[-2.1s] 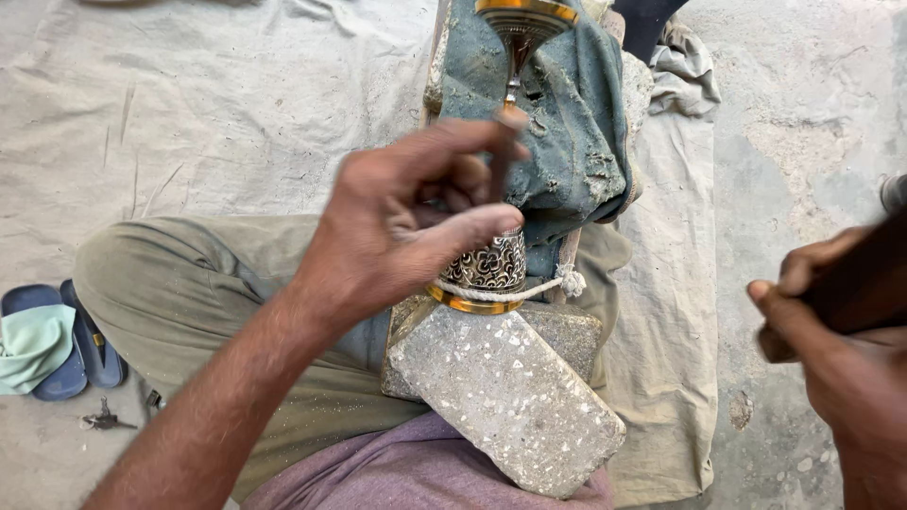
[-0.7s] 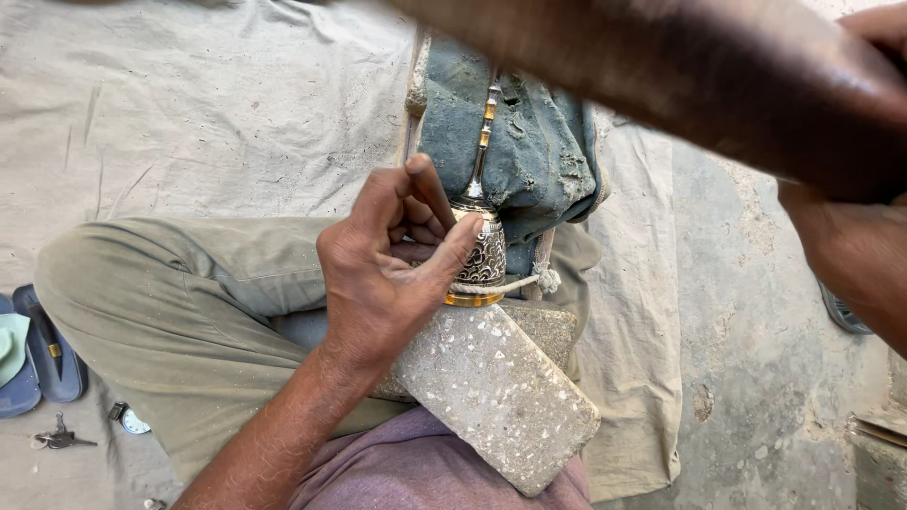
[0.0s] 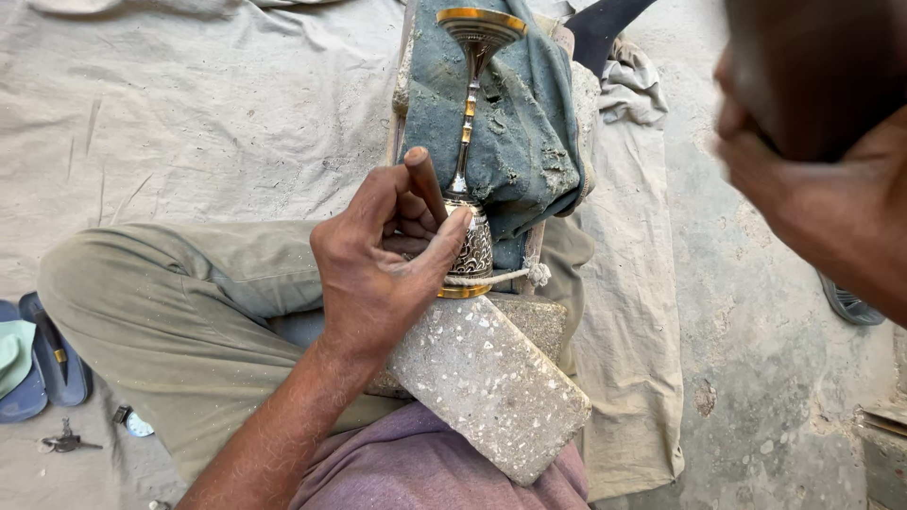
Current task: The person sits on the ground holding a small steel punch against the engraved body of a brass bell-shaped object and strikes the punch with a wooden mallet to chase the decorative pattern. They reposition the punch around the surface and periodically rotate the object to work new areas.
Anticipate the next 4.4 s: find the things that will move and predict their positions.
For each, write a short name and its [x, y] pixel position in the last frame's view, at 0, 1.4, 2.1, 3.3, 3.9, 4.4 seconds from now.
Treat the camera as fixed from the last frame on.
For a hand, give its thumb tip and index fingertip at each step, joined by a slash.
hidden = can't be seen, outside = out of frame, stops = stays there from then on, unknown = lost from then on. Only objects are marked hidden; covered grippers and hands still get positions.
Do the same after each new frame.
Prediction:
engraved brass goblet: [461, 207] [447, 208] [432, 211] [448, 249] stops
small punch with brown handle: [428, 187] [425, 147] [368, 158] [497, 180] [528, 217] [516, 218]
dark wooden mallet stick: [815, 71] hidden hidden hidden [735, 327] [783, 397]
left hand: [464, 218]/[429, 199] [459, 169]/[433, 160] [439, 160]/[449, 129] [478, 227]/[512, 155] [493, 257]/[553, 199] [489, 251]/[548, 202]
right hand: [700, 129]/[708, 91] [577, 328]/[592, 306] [499, 347]/[511, 315] [556, 329]/[547, 330] [640, 342]/[668, 327] [675, 389]/[704, 398]

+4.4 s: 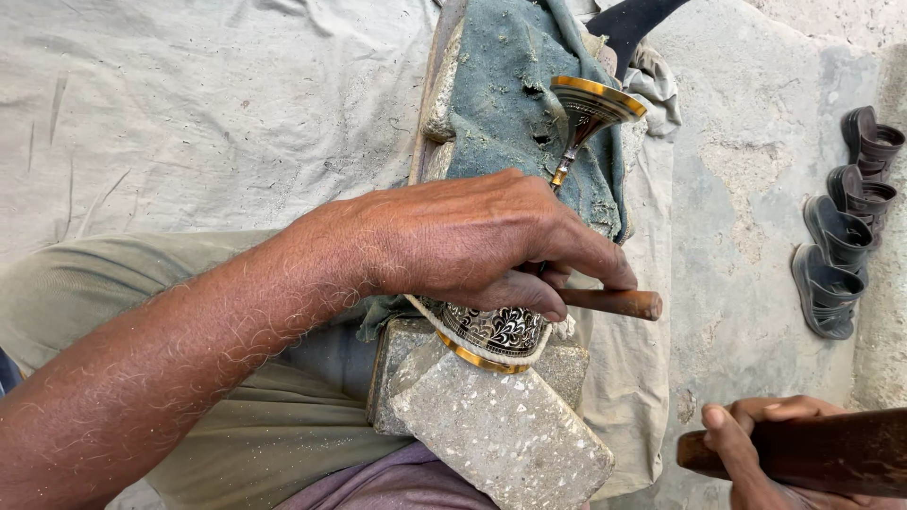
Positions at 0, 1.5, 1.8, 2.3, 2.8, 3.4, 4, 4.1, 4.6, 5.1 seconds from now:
engraved brass goblet: [503, 319] [469, 255] [478, 258] [333, 320] [429, 472] outside outside outside outside hidden
small punch with brown handle: [598, 300] [506, 180] [512, 161] [139, 197] [398, 414] outside outside outside hidden hidden
left hand: [564, 334]/[639, 287] [514, 184]/[479, 178] [534, 183]/[519, 187] [155, 192]/[269, 218] [442, 448]/[482, 447] outside outside outside outside outside
right hand: [696, 432]/[725, 444] [560, 355]/[565, 341] [550, 354]/[544, 344] [599, 421]/[607, 404] outside/[396, 429] outside/[383, 485] [400, 480]/[382, 453] [399, 480]/[380, 453] outside outside/[471, 487]

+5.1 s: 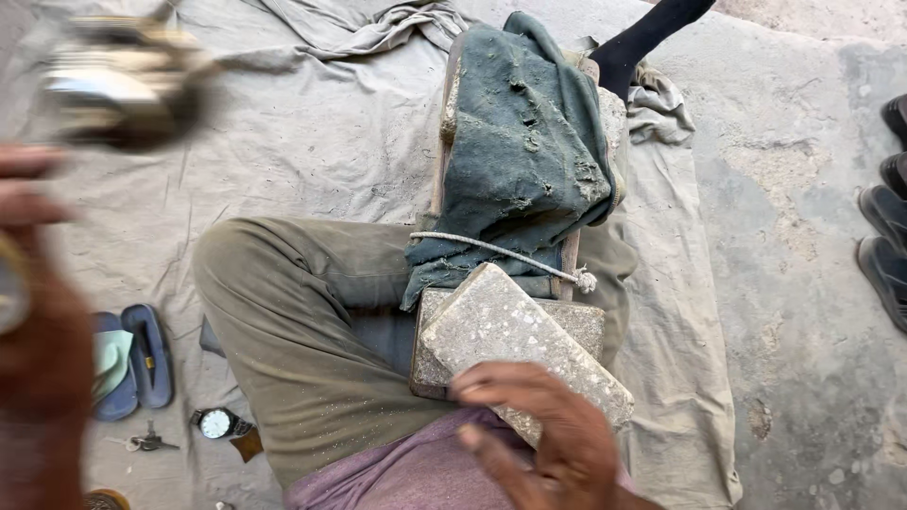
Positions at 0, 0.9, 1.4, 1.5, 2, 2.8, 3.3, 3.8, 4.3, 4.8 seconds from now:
smooth shiny brass goblet: [99, 106] [702, 421] [698, 386] [628, 348] [428, 257] [412, 263] [432, 277] [435, 284] stops
small punch with brown handle: hidden [439, 162] [461, 212] [437, 222] [427, 211] [452, 229] [455, 223] [510, 145] [547, 167] [549, 171]
dark wooden mallet stick: hidden hidden hidden hidden hidden hidden hidden [640, 341] [671, 325] [716, 206]
left hand: [40, 211]/[44, 186] [475, 179]/[459, 168] [497, 246]/[464, 233] [481, 263]/[428, 253] [465, 249]/[434, 271] [470, 252]/[461, 276] [473, 249]/[467, 279] [483, 163]/[524, 140] [532, 200]/[564, 149] [524, 207]/[566, 144]
right hand: [453, 423]/[466, 380] [715, 484]/[573, 354] [591, 357]/[475, 308] [543, 346]/[448, 304] [452, 357]/[415, 292] [552, 247]/[526, 154] [599, 341]/[612, 325] [625, 337]/[634, 341] [646, 345]/[656, 324] [647, 280]/[664, 257]

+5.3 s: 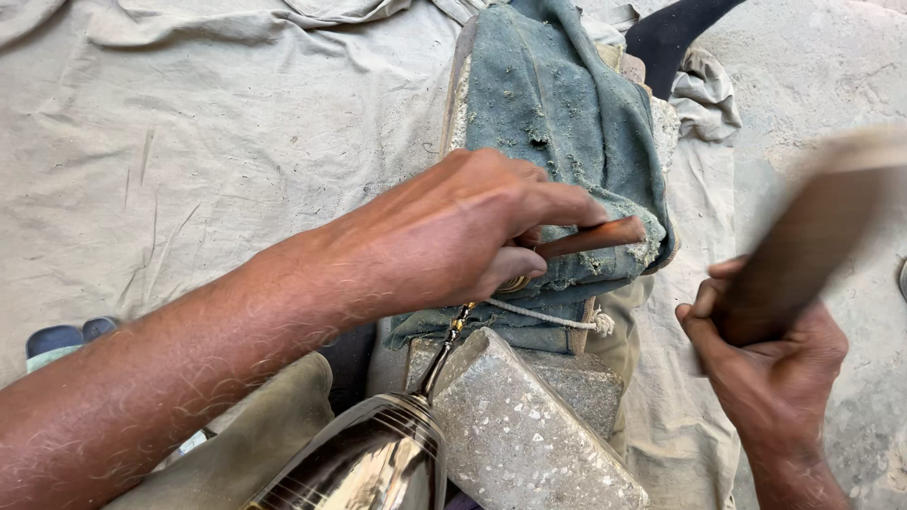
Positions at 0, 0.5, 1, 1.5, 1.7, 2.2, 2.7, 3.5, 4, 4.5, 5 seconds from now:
smooth shiny brass goblet: [421, 398] [421, 398] [421, 398] [421, 398] [421, 398] [421, 398] [421, 398] [421, 398] [440, 421] [433, 406] [433, 406]
small punch with brown handle: [581, 239] [579, 243] [583, 248] [578, 236] [575, 232] [581, 248] [576, 263] [412, 191] [409, 371] [463, 207] [553, 221]
dark wooden mallet stick: [796, 252] [690, 271] [771, 293] [705, 257] [706, 251] [830, 295] [835, 340] [658, 340] [639, 338] [636, 362] [786, 275]
left hand: [532, 271]/[599, 220] [527, 276]/[592, 227] [540, 279]/[608, 235] [537, 274]/[586, 213] [541, 276]/[583, 207] [540, 278]/[605, 219] [535, 286]/[607, 250] [422, 242]/[442, 218] [433, 439]/[407, 422] [440, 242]/[481, 214] [531, 273]/[574, 200]
right hand: [692, 312]/[710, 286] [669, 328]/[689, 296] [672, 345]/[698, 323] [710, 311]/[729, 283] [736, 318]/[745, 286] [699, 319]/[731, 297] [675, 348]/[702, 340] [618, 345]/[627, 337] [606, 341]/[604, 325] [609, 354]/[614, 345] [682, 364]/[708, 330]

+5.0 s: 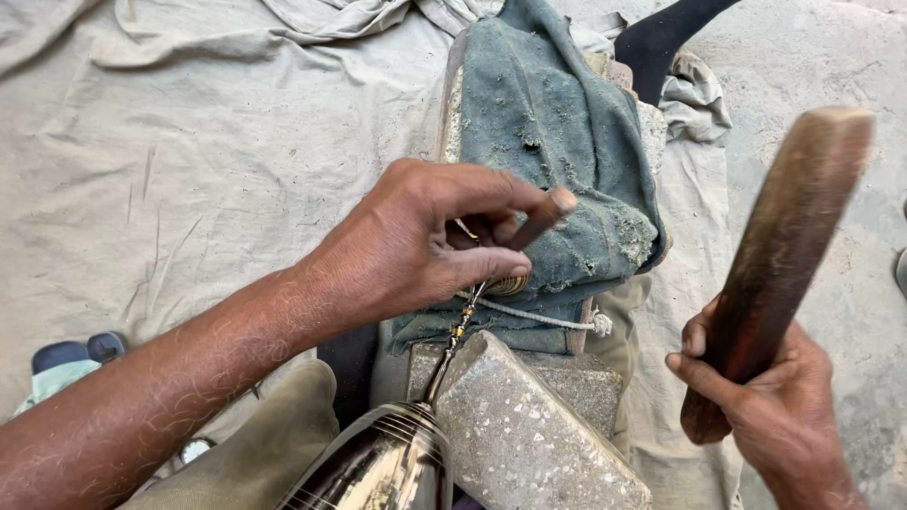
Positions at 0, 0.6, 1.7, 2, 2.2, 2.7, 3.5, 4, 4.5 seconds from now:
small punch with brown handle: [537, 222] [542, 209] [546, 221] [528, 235] [526, 205] [523, 199] [557, 225] [557, 231] [563, 223]
dark wooden mallet stick: [772, 269] [710, 209] [799, 183] [790, 248] [848, 246] [833, 141] [830, 234] [846, 258] [688, 299]
left hand: [518, 273]/[556, 201] [529, 259]/[566, 175] [524, 274]/[561, 196] [515, 282]/[545, 210] [522, 256]/[540, 185] [528, 248]/[532, 190] [532, 276]/[584, 199] [535, 279]/[581, 211] [543, 265]/[594, 202]
right hand: [675, 361]/[700, 326] [706, 293]/[722, 252] [734, 291]/[747, 244] [751, 306]/[764, 253] [741, 277]/[783, 230] [749, 235]/[773, 198] [702, 332]/[738, 305] [707, 337]/[735, 321] [647, 364]/[670, 344]

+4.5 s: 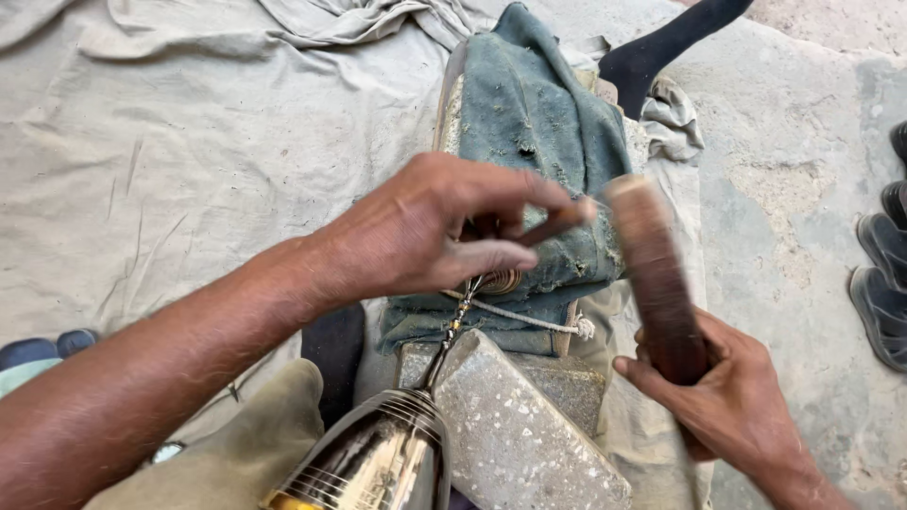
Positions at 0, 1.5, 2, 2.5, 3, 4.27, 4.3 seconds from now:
small punch with brown handle: [553, 227] [591, 299] [593, 287] [593, 287] [588, 275] [575, 244] [575, 243]
dark wooden mallet stick: [663, 305] [712, 343] [769, 372] [674, 322] [774, 334] [715, 269] [765, 264]
left hand: [534, 265]/[582, 207] [560, 312]/[614, 291] [556, 300]/[609, 273] [548, 303]/[614, 266] [552, 294]/[588, 260] [544, 276]/[585, 227] [544, 276]/[588, 223]
right hand: [626, 366]/[647, 348] [642, 360]/[664, 344] [658, 358]/[693, 344] [645, 345]/[674, 332] [660, 337]/[685, 319] [684, 302]/[707, 280] [684, 301]/[708, 277]

